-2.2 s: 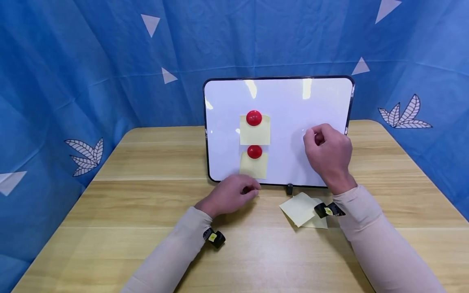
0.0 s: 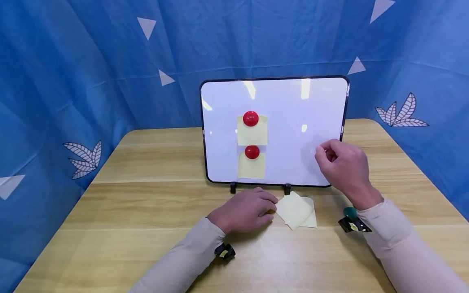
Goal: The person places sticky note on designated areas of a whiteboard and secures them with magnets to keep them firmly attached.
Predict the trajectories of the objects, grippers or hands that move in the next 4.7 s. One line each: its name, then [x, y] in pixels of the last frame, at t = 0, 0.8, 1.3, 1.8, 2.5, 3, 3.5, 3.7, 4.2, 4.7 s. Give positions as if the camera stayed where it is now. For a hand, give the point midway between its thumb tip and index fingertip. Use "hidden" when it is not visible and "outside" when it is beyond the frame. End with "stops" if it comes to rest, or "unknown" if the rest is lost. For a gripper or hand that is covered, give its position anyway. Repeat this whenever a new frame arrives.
pale yellow sticky note: [292, 210] [292, 210] [292, 210] [292, 210] [286, 212] [289, 213] [290, 212] [291, 212] [294, 205] [295, 197]
round red magnet: [362, 205] [362, 205] [362, 205] [362, 205] [360, 204] [357, 201] [352, 198] stops
left hand: [271, 217] [268, 215] [268, 213] [267, 213] [268, 211] [269, 209] [273, 214] [273, 214] [276, 207] [278, 203]
right hand: [319, 150] [333, 167] [345, 172] [351, 191] [358, 207] [354, 205] [349, 201] stops

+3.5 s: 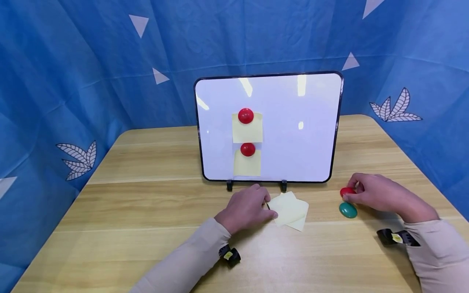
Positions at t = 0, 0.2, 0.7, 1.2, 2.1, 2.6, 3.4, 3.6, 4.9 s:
pale yellow sticky note: [284, 208] [285, 208] [287, 200] [287, 193] [285, 186] [284, 181] [292, 154] [292, 148] [292, 129]
left hand: [269, 211] [270, 211] [273, 204] [274, 200] [271, 192] [269, 186] [275, 158] [275, 152] [277, 129]

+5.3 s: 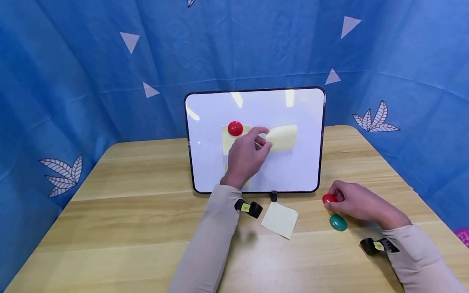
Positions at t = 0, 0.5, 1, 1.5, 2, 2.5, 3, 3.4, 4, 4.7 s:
round red magnet: [330, 199] [329, 200] [329, 199] [329, 185] [327, 166] [318, 153] [310, 138] [306, 130] [296, 127] [296, 125]
left hand: [267, 137] [271, 141] [274, 141] [274, 142] [276, 141] stops
right hand: [325, 203] [324, 204] [325, 202] [325, 188] [325, 169] [315, 154] [307, 139] [302, 132] [292, 129] [293, 125]

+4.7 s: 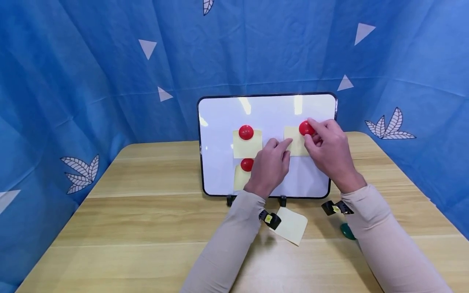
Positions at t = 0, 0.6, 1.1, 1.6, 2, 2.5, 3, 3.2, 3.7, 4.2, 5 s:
left hand: [289, 147] [289, 147] [289, 146] [289, 146] [288, 147] [288, 147] [288, 146] [288, 146] [287, 146] [288, 157] [287, 180]
right hand: [304, 129] [302, 131] [302, 131] [303, 130] [303, 131] [303, 132] [304, 131] [304, 131] [305, 133] [306, 138] [305, 168]

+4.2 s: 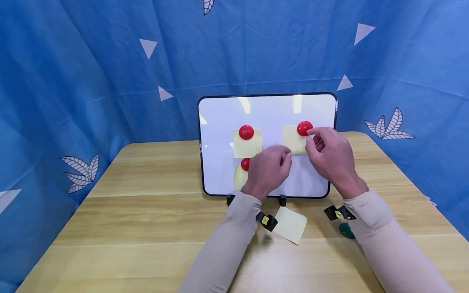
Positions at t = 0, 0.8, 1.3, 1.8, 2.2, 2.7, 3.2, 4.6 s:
round green magnet: [347, 230] [347, 230] [347, 230] [347, 230] [347, 230] [351, 233] [349, 229] [336, 218]
left hand: [288, 156] [287, 179] [277, 195] [272, 209] [276, 221] [277, 221] [276, 219] [268, 223]
right hand: [306, 137] [305, 167] [312, 183] [318, 197] [323, 209] [338, 226] [345, 232] [330, 222]

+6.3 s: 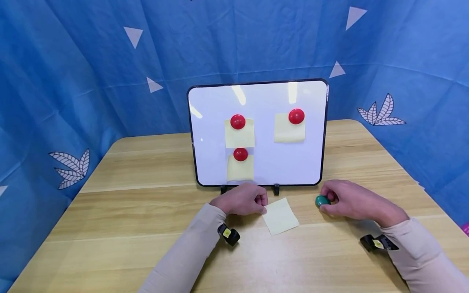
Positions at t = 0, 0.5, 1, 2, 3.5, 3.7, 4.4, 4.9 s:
pale yellow sticky note: [280, 216] [280, 215] [280, 216] [285, 209] [285, 182] [285, 178] [288, 170] [290, 162]
round green magnet: [322, 201] [323, 202] [323, 202] [320, 196] [319, 181] [319, 178] [309, 158] [302, 152]
left hand: [262, 211] [262, 211] [262, 210] [266, 205] [268, 187] [268, 184] [273, 178] [275, 171]
right hand: [320, 205] [320, 205] [320, 205] [318, 200] [316, 184] [316, 181] [306, 162] [299, 155]

